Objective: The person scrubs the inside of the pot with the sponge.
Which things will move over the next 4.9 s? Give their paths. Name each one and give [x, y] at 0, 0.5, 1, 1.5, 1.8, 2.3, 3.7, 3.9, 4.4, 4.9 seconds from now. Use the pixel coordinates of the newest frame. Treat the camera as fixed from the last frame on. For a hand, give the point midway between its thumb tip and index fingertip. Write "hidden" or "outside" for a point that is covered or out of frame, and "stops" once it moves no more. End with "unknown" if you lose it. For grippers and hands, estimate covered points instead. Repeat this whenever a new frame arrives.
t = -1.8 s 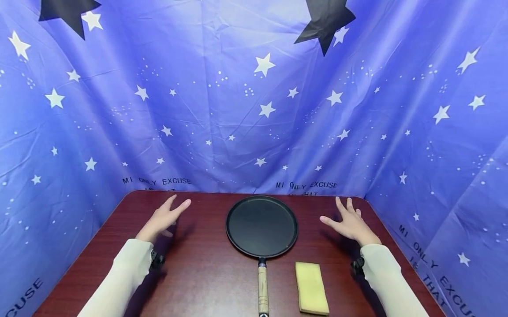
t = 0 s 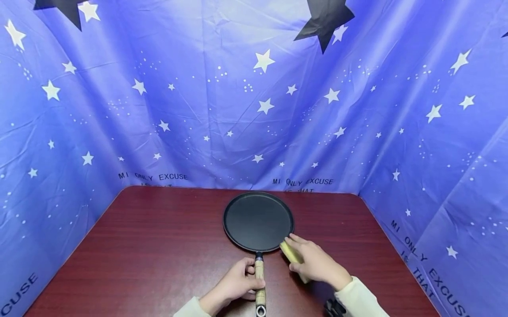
yellow and green sponge: [296, 261] [283, 238] [281, 240] [274, 247] [266, 249] [250, 247] [227, 227] [227, 225] [228, 227] [228, 220]
right hand: [291, 254] [284, 241] [283, 245] [272, 249] [264, 251] [249, 247] [224, 226] [223, 222] [221, 224] [222, 215]

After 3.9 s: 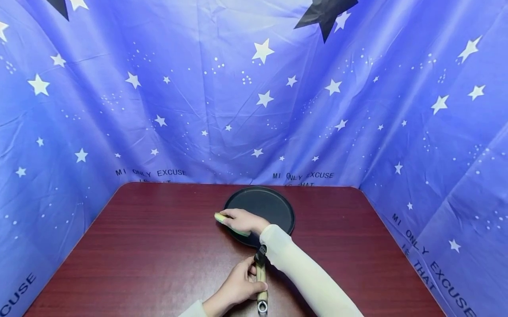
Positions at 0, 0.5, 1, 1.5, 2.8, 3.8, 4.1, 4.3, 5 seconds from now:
yellow and green sponge: [227, 221] [228, 223] [228, 216] [230, 206] [257, 188] [277, 193] [280, 194] [284, 196] [292, 208]
right hand: [223, 219] [221, 221] [222, 211] [225, 199] [252, 196] [274, 197] [278, 200] [284, 203] [295, 212]

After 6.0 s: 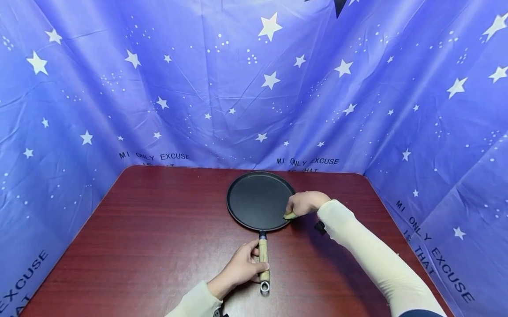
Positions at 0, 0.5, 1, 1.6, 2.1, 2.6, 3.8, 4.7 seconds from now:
yellow and green sponge: [292, 213] [287, 221] [276, 227] [252, 222] [239, 215] [233, 206] [237, 185] [260, 173]
right hand: [293, 220] [290, 223] [273, 230] [248, 224] [233, 214] [227, 202] [235, 177] [255, 185]

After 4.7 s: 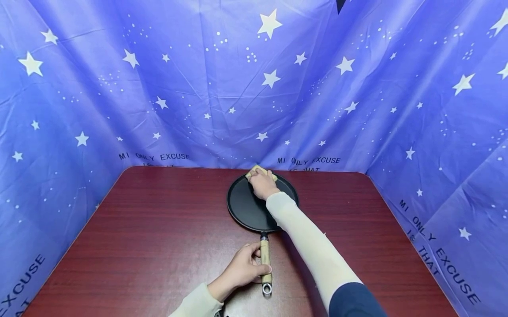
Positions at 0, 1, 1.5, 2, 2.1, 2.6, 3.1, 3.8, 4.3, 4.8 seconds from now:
yellow and green sponge: [260, 173] [286, 173] [295, 177] [302, 184] [303, 186] [304, 196] [294, 210] [283, 219] [263, 220] [247, 216]
right hand: [256, 185] [281, 186] [292, 192] [299, 199] [301, 200] [305, 202] [297, 214] [287, 227] [264, 227] [247, 219]

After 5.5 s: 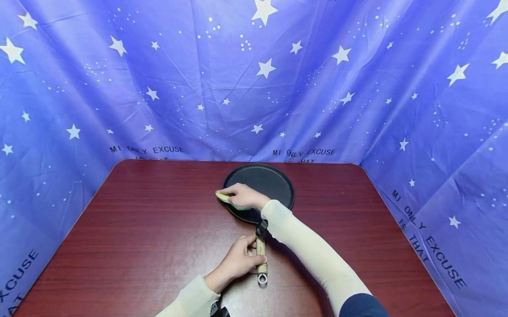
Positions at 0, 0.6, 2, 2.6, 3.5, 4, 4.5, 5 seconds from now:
yellow and green sponge: [229, 199] [228, 187] [259, 166] [279, 166] [297, 175] [300, 186] [289, 202] [280, 208]
right hand: [225, 197] [223, 182] [253, 175] [273, 175] [292, 189] [298, 199] [292, 211] [282, 217]

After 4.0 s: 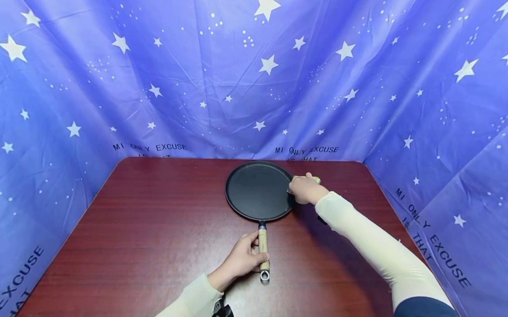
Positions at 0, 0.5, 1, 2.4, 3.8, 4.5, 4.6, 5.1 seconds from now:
yellow and green sponge: [302, 184] [292, 200] [283, 206] [239, 197] [241, 173] [260, 168] [263, 169] [278, 176]
right hand: [301, 197] [294, 209] [285, 215] [240, 205] [243, 178] [261, 173] [264, 173] [281, 180]

